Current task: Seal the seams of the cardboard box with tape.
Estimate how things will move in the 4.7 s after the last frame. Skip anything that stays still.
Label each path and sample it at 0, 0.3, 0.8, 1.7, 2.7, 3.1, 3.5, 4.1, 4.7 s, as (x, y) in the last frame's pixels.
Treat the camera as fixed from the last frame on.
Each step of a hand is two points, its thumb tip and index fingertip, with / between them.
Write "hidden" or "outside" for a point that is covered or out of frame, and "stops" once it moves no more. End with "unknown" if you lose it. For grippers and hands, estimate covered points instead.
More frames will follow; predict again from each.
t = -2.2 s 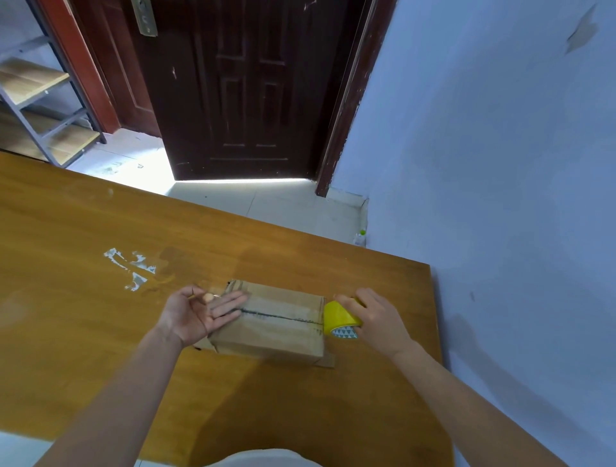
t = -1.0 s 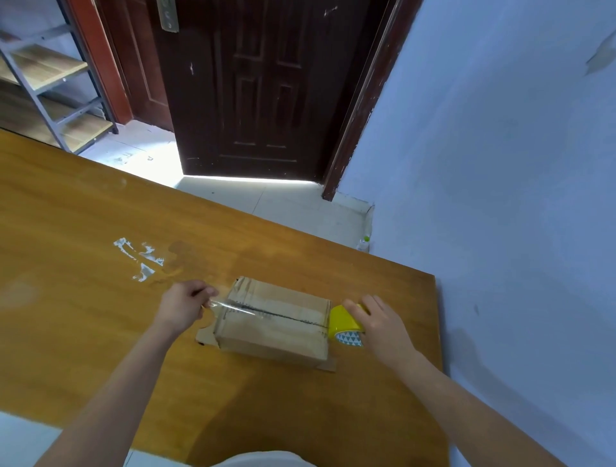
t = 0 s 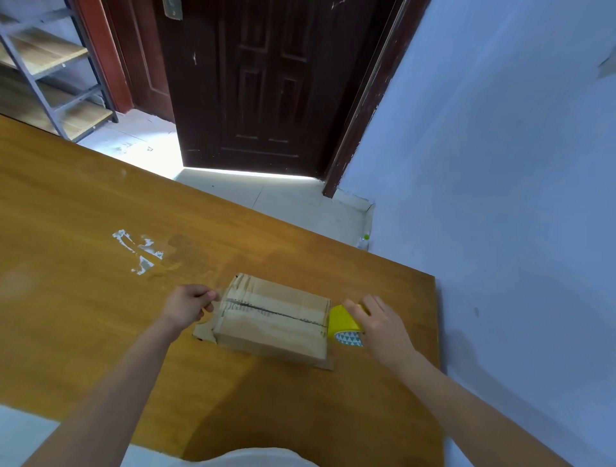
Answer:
brown cardboard box: (272, 318) (272, 318) (272, 318) (263, 321) (258, 322) (254, 316) stops
yellow tape roll: (346, 325) (346, 326) (346, 326) (333, 332) (318, 358) (307, 355) (309, 354) (306, 361) (305, 361)
left hand: (211, 292)/(218, 300) (212, 296)/(219, 300) (221, 296)/(224, 299) (226, 273)/(227, 279) (254, 286)/(239, 261) (285, 307)/(269, 277) (286, 304)/(270, 274) (284, 302)/(270, 275) (283, 310)/(272, 311)
right hand: (372, 343)/(349, 304) (369, 345)/(348, 305) (366, 349)/(348, 305) (346, 362)/(338, 313) (319, 369)/(332, 324) (303, 371)/(303, 330) (303, 368)/(297, 336) (301, 377)/(306, 331) (303, 386)/(315, 369)

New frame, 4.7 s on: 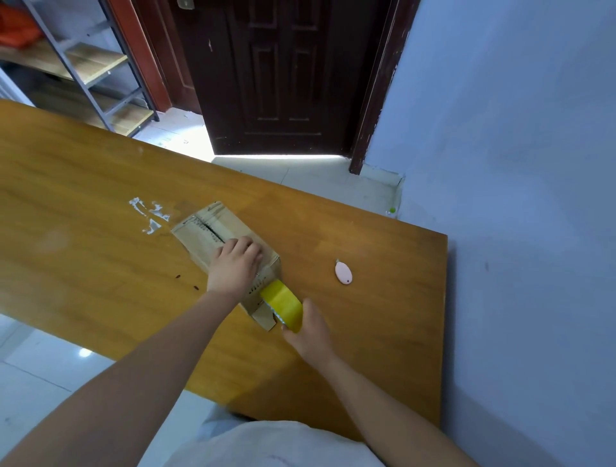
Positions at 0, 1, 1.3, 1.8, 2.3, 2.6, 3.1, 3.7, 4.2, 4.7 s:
yellow tape roll: (283, 305) (289, 317) (289, 317) (296, 331) stops
small pink oval cutter: (344, 272) (344, 272) (344, 272) (344, 272) (344, 272) (340, 267) (326, 262) (288, 288) stops
left hand: (256, 254)/(251, 258) (261, 268)/(257, 257) (267, 278)/(259, 274) (294, 305)/(258, 269) (294, 304)/(255, 256) (293, 300)/(253, 256) (296, 302)/(257, 258) (291, 299)/(253, 261) (289, 302)/(253, 265) (289, 302)/(252, 266)
right hand: (280, 328)/(293, 314) (286, 330)/(301, 308) (285, 330)/(300, 306) (283, 337)/(299, 311) (306, 288)/(312, 290) (336, 270)/(351, 262) (321, 267)/(321, 259) (284, 296)/(279, 281) (282, 294)/(279, 281) (280, 292)/(278, 282)

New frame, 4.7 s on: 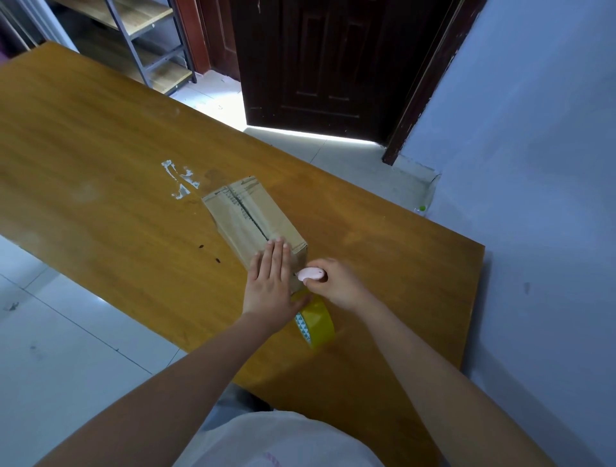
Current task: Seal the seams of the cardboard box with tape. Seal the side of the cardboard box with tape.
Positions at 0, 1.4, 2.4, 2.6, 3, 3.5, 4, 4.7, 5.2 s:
yellow tape roll: (314, 322) (314, 324) (312, 324) (312, 325) (312, 324) (311, 324) (310, 322) (341, 285) (336, 280)
small pink oval cutter: (311, 274) (359, 296) stops
left hand: (310, 291)/(277, 249) (317, 292)/(282, 240) (289, 260)/(283, 256) (289, 260)/(282, 253) (288, 264)/(284, 245) (291, 259)/(284, 250) (286, 272)/(277, 250) (267, 280)/(291, 230) (294, 282)/(292, 228)
right hand: (303, 280)/(301, 269) (301, 284)/(300, 283) (307, 291)/(304, 294) (308, 291)/(305, 292) (308, 290)/(305, 292) (309, 289)/(305, 291) (309, 291)/(304, 292) (350, 261)/(347, 257) (351, 250)/(344, 248)

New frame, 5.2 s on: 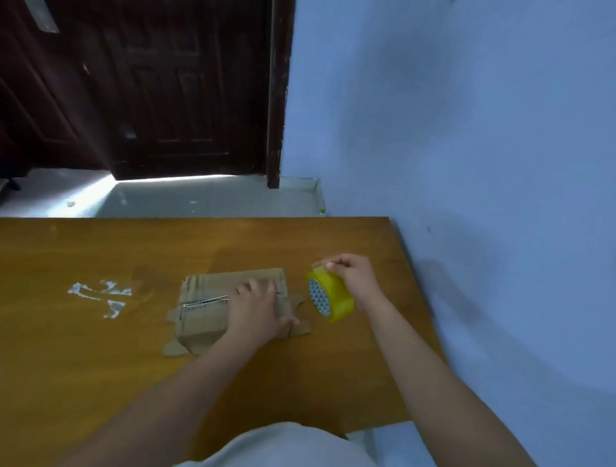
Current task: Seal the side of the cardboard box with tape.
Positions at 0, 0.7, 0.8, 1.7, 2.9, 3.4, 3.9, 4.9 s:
yellow tape roll: (330, 294) (323, 292) (322, 293) (330, 294) (306, 331) (301, 335) (306, 335) (312, 319)
left hand: (297, 317)/(266, 277) (270, 274)/(255, 280) (264, 255)/(261, 264) (299, 255)/(300, 263) (277, 251)/(277, 260) (279, 254)/(277, 263) stops
right hand: (326, 265)/(323, 266) (318, 256)/(318, 258) (317, 256)/(315, 259) (332, 249)/(330, 247) (289, 297)/(310, 319) (295, 331)/(298, 331) (301, 316)/(298, 322) (302, 316)/(320, 291)

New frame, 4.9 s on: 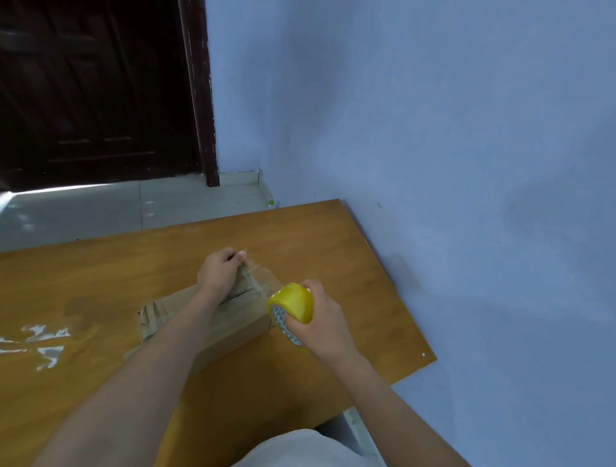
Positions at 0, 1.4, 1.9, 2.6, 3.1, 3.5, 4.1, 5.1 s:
yellow tape roll: (293, 314) (289, 341) (288, 342) (285, 340) (284, 341) (284, 341) (278, 336) (272, 330)
left hand: (242, 251)/(243, 267) (243, 248)/(246, 258) (243, 249)/(243, 249) (242, 247)/(238, 254) (240, 246)/(238, 252) (241, 245)/(239, 250) (246, 254)/(241, 259) (240, 246)/(234, 265)
right hand: (282, 313)/(295, 284) (274, 327)/(273, 300) (272, 326)/(273, 300) (269, 328)/(272, 300) (268, 328)/(269, 301) (268, 326)/(269, 300) (265, 327)/(268, 305) (261, 326)/(263, 306)

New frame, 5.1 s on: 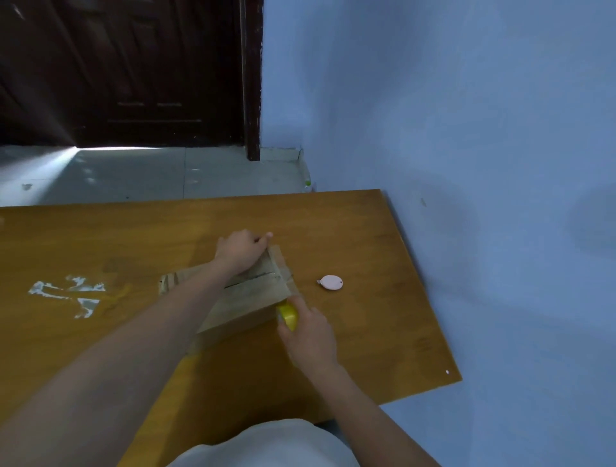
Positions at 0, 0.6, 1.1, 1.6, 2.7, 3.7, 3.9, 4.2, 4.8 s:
brown cardboard box: (227, 300) (215, 278) (215, 277) (212, 278) (210, 279) (208, 281) (210, 281) stops
yellow tape roll: (289, 322) (277, 312) (277, 309) (273, 312) (281, 323) (284, 343) stops
left hand: (269, 230)/(261, 248) (255, 249)/(253, 232) (256, 285)/(274, 253) (256, 284)/(272, 252) (257, 283)/(273, 251) (265, 275)/(274, 254) (266, 273)/(274, 255) (266, 274)/(274, 254) (279, 297)/(270, 274)
right hand: (278, 316)/(284, 296) (267, 305)/(273, 281) (266, 316)/(284, 278) (264, 310)/(281, 279) (277, 313)/(278, 323) (284, 321)/(279, 329) (283, 319)/(279, 327) (283, 315)/(286, 321) (280, 310)/(282, 319)

